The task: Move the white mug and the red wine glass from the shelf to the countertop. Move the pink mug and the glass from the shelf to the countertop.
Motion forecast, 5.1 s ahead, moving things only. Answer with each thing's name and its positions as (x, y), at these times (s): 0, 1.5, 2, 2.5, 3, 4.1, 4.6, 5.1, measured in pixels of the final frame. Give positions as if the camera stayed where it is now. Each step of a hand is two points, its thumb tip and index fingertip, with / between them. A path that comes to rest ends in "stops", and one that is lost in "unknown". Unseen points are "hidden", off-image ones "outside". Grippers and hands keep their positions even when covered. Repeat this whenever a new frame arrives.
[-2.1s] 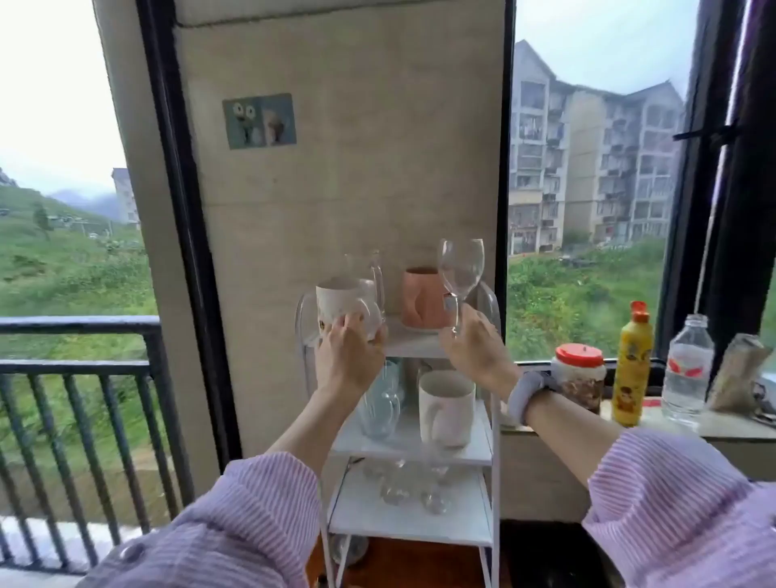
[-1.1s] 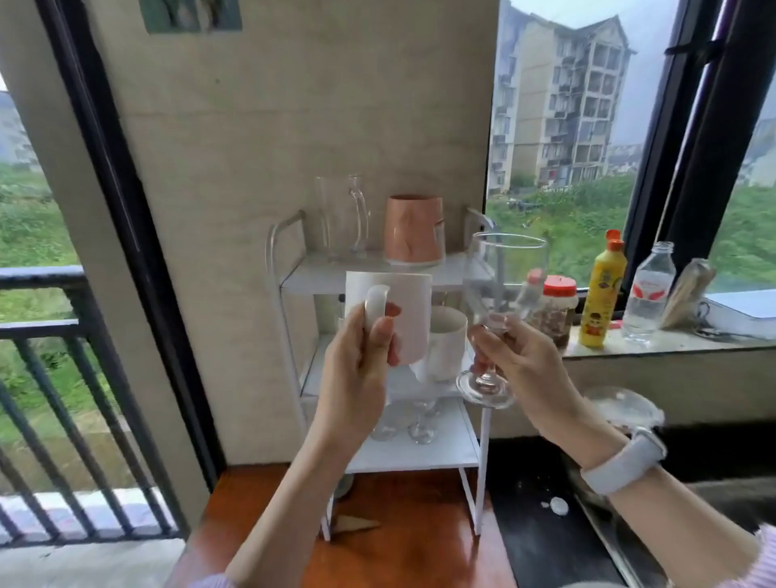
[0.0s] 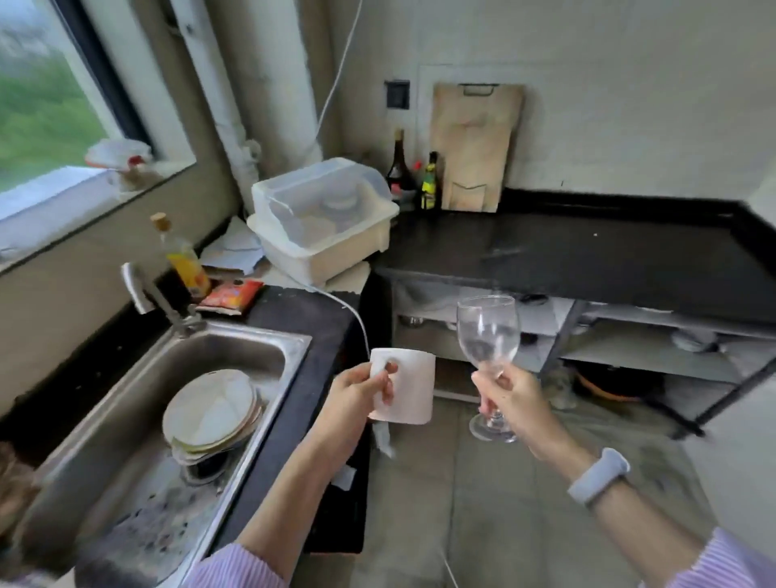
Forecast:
plain white mug: (403, 386) (566, 182) (561, 183) (560, 186) (559, 187) (555, 196) stops
stemmed wine glass: (490, 352) (601, 196) (587, 196) (584, 196) (587, 193) hidden hidden hidden
left hand: (396, 375)/(397, 390) (558, 191)/(559, 195) (552, 196)/(556, 198) (556, 205)/(557, 206) (559, 209)/(546, 198) (461, 256)/(444, 249) outside unknown
right hand: (475, 373)/(475, 379) (593, 206)/(594, 209) (577, 204)/(578, 205) (575, 203)/(575, 202) (579, 201)/(579, 209) (489, 247)/(475, 243) (435, 477)/(396, 485) outside

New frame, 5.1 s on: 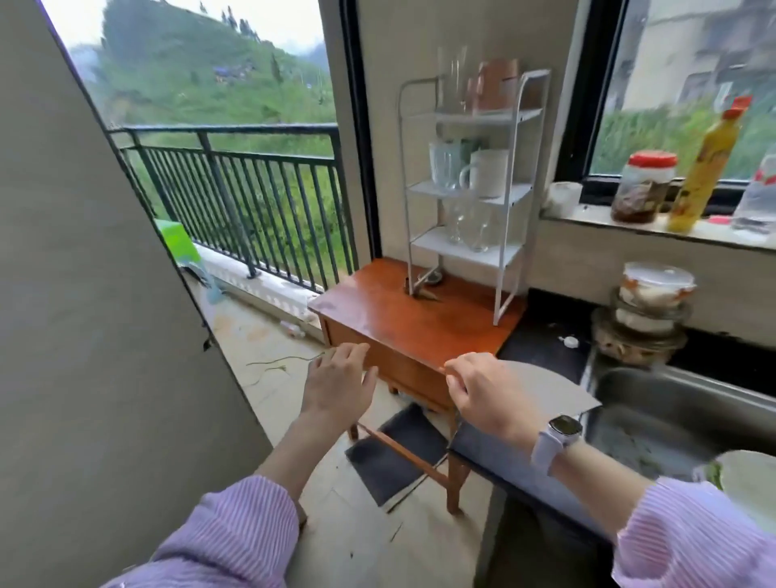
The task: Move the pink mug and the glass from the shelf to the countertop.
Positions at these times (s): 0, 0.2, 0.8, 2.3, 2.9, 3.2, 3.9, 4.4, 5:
tall clear glass mug: (453, 80) (453, 80) (453, 80) (425, 79) (415, 198) (472, 290) outside hidden hidden
pink mug: (497, 85) (497, 85) (497, 85) (478, 95) (451, 219) (505, 317) hidden hidden hidden
left hand: (375, 368)/(368, 344) (362, 288)/(357, 275) (392, 128)/(394, 126) (417, 59)/(418, 76) (399, 188)/(390, 205) (455, 269)/(432, 278) unknown
right hand: (449, 378)/(446, 369) (423, 295)/(422, 294) (436, 141)/(437, 142) (484, 73)/(481, 93) (458, 215)/(456, 225) (511, 314)/(505, 325) unknown

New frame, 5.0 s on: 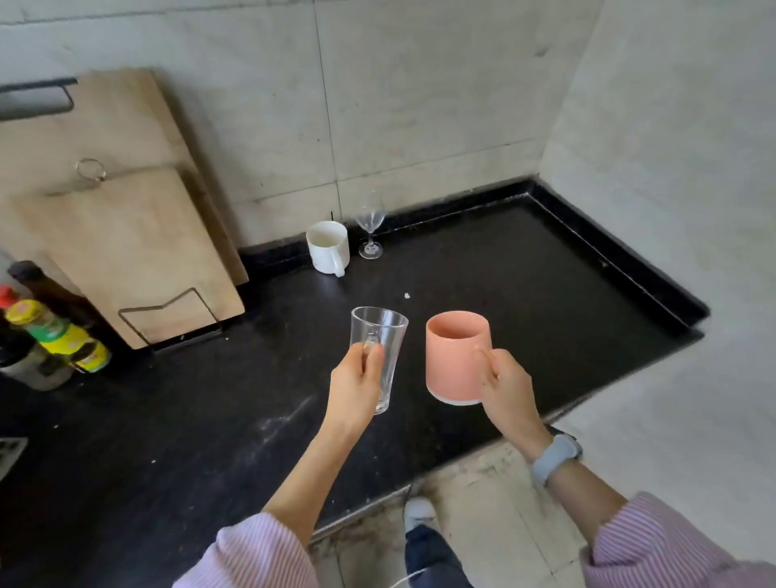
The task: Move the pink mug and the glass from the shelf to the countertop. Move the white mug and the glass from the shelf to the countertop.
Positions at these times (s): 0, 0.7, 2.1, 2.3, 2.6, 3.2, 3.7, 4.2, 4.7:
tall clear glass mug: (377, 354) (414, 238) (402, 224) stops
pink mug: (458, 358) (456, 239) (436, 219) stops
left hand: (374, 344)/(376, 372) (417, 233)/(422, 240) (390, 273)/(378, 262) (342, 324)/(326, 312) (183, 582)/(145, 575) unknown
right hand: (477, 351)/(475, 370) (466, 236)/(465, 248) (430, 258)/(432, 245) (380, 301)/(372, 285) (251, 475)/(226, 462) unknown

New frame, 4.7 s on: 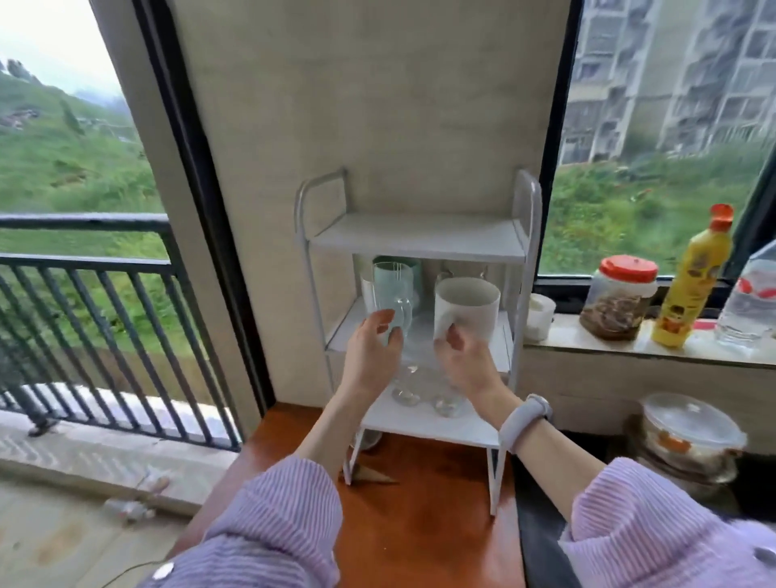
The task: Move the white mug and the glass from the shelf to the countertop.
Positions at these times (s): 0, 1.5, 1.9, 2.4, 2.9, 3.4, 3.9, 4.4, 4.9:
ribbed bluish glass mug: (393, 298) (444, 481) outside hidden hidden hidden hidden hidden hidden
white mug with black print: (466, 312) (542, 507) outside hidden hidden hidden hidden hidden hidden
left hand: (398, 328)/(393, 312) (440, 499)/(440, 517) outside unknown
right hand: (437, 338)/(432, 341) (553, 539)/outside outside unknown

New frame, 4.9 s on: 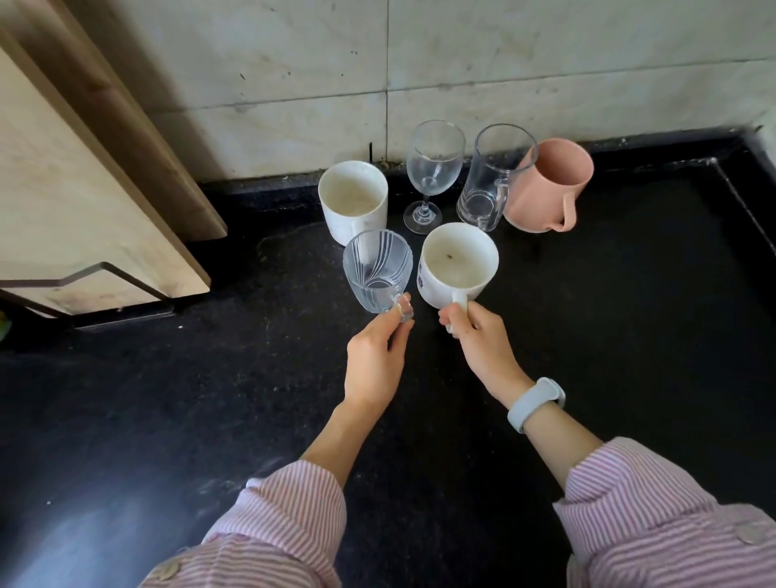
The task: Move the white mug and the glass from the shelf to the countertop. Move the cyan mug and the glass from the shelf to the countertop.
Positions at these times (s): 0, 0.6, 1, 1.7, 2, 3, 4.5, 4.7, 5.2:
white mug with black print: (457, 265) (453, 250) stops
left hand: (409, 320)/(409, 298) (415, 318)/(405, 308) (265, 403)/(242, 370) unknown
right hand: (448, 304)/(434, 315) (439, 287)/(434, 301) (322, 365)/(313, 322) unknown

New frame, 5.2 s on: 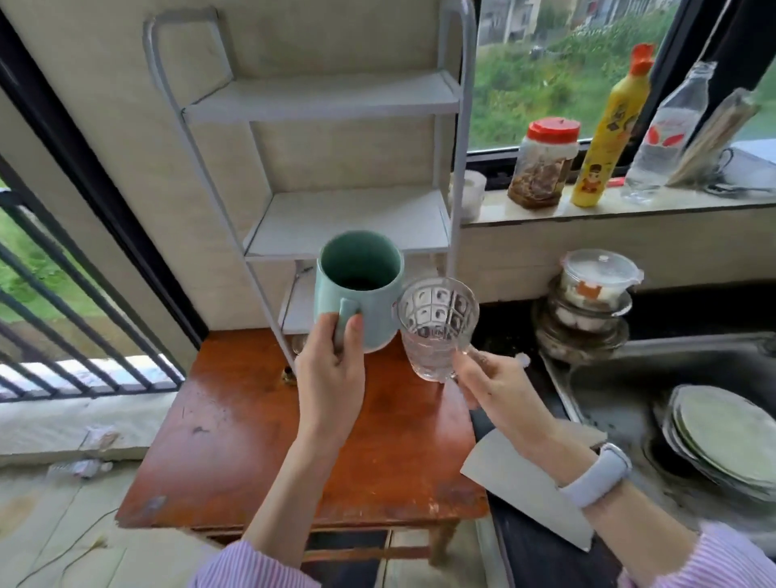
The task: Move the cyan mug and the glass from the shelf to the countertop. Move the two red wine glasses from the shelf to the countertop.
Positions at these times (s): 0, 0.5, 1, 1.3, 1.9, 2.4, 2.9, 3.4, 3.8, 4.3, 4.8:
cyan mug: (359, 291) outside outside hidden hidden hidden hidden hidden hidden hidden hidden
grid-patterned clear glass mug: (436, 327) outside hidden hidden hidden hidden hidden hidden hidden hidden hidden
left hand: (358, 313)/(361, 339) outside outside unknown
right hand: (449, 349)/(468, 388) outside unknown

